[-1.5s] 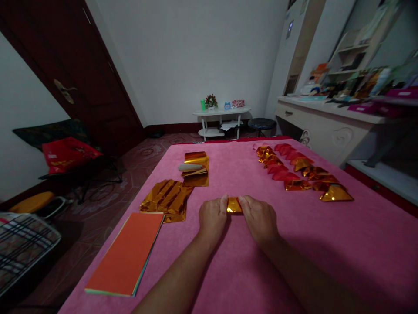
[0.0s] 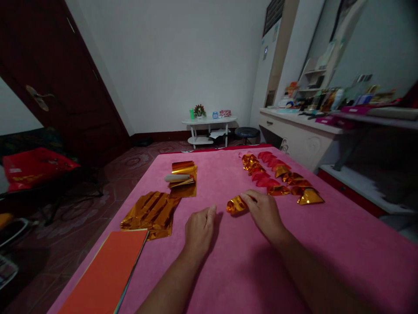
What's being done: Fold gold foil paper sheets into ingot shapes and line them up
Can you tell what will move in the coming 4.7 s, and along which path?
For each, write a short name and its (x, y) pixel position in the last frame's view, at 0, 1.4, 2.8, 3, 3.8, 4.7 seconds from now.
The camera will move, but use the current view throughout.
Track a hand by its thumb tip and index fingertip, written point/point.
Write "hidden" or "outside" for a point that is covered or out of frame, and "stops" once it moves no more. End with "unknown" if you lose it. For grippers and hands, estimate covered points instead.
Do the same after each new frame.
folded gold foil ingot: (238, 205) (286, 199) stops
left hand: (212, 206)/(215, 224) (196, 198)/(202, 215) (209, 206)/(213, 225) (199, 202)/(208, 213) (205, 207)/(195, 194) (209, 216)/(203, 223)

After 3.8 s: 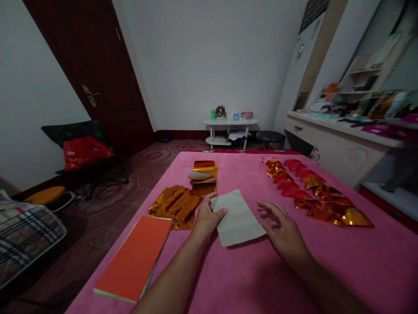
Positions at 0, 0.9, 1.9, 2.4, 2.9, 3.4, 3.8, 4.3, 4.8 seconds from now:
gold foil sheet with white back: (236, 218) (243, 213) (242, 209) (241, 212) stops
left hand: (229, 208)/(218, 194) (234, 218)/(227, 224) (229, 206)/(227, 214) (229, 205)/(228, 210) (227, 202)/(227, 208) (229, 205)/(226, 211) stops
right hand: (261, 217)/(256, 205) (251, 214)/(245, 211) (252, 202)/(249, 205) (251, 204)/(249, 206) (252, 205)/(251, 207) (255, 203)/(251, 208) stops

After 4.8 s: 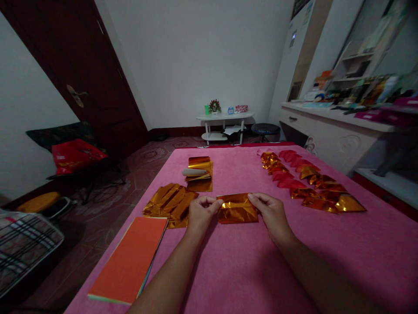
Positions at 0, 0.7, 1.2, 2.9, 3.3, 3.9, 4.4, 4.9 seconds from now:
gold foil sheet with white back: (237, 208) (237, 212) (235, 216) (240, 217) (237, 217) (233, 216) (235, 217) (237, 216)
left hand: (223, 200)/(219, 207) (222, 204)/(213, 202) (220, 212)/(223, 208) unknown
right hand: (249, 195)/(246, 198) (246, 198)/(245, 203) (246, 205)/(246, 211) (215, 216)/(222, 194) (244, 227)/(239, 206) (247, 226)/(235, 207) (248, 226)/(242, 207) (213, 244)/(217, 209)

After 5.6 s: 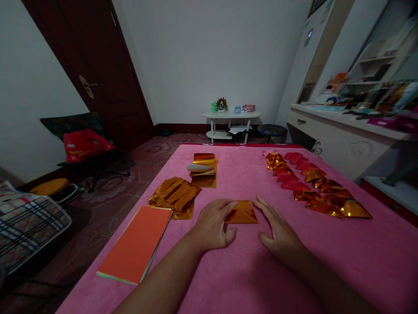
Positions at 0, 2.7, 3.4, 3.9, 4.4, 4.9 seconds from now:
gold foil sheet with white back: (240, 212) (234, 199) (240, 196) stops
left hand: (236, 231)/(240, 203) (223, 196)/(223, 196) (226, 196)/(226, 207) (228, 198)/(227, 208) (228, 198)/(227, 210) (226, 196)/(226, 211)
right hand: (263, 230)/(254, 201) (253, 203)/(254, 195) (253, 204)/(253, 214) (254, 203)/(254, 215) (254, 203)/(255, 215) (253, 203)/(258, 216)

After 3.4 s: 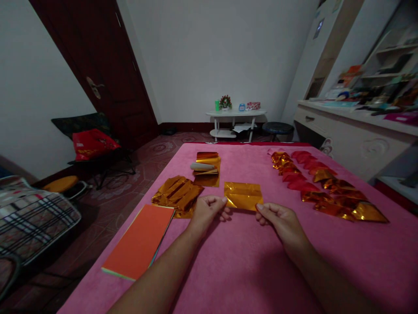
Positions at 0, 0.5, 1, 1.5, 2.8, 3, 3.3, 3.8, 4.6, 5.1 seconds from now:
gold foil sheet with white back: (243, 196) (243, 197) (243, 197) (244, 199) (244, 198) (244, 199) (245, 198) (245, 199) (241, 206) (240, 204)
left hand: (228, 196)/(228, 207) (231, 198)/(230, 208) (231, 198)/(230, 211) (229, 195)/(229, 211) (232, 201)/(230, 213) (232, 203)/(231, 213) (233, 205)/(231, 213) (232, 206)/(230, 214) (226, 216)/(225, 208) (244, 221)/(247, 222)
right hand: (256, 204)/(257, 215) (258, 203)/(258, 216) (257, 204)/(259, 216) (257, 204)/(262, 218) (258, 205)/(261, 217) (258, 205)/(261, 217) (258, 204)/(261, 216) (260, 205)/(262, 217) (258, 212)/(262, 212) (251, 216)/(243, 212)

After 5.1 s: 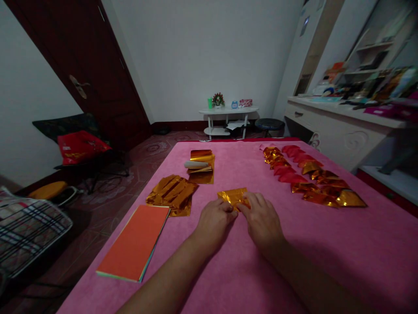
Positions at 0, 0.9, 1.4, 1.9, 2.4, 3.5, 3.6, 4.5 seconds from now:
gold foil sheet with white back: (234, 199) (234, 201) (234, 200) (236, 200) (238, 201) (238, 203) (238, 203) (237, 187)
left hand: (238, 215)/(241, 216) (273, 247)/(257, 205) (249, 259)/(234, 214) (249, 250)/(236, 214) (233, 199)/(231, 185) (227, 191)/(228, 194) (226, 190)/(227, 193) (220, 181)/(224, 185)
right hand: (244, 210)/(237, 207) (248, 231)/(242, 211) (252, 203)/(260, 213) (239, 196)/(240, 194) (241, 197)/(243, 195) (242, 190)/(240, 194) (242, 190)/(241, 194) (252, 179)/(252, 184)

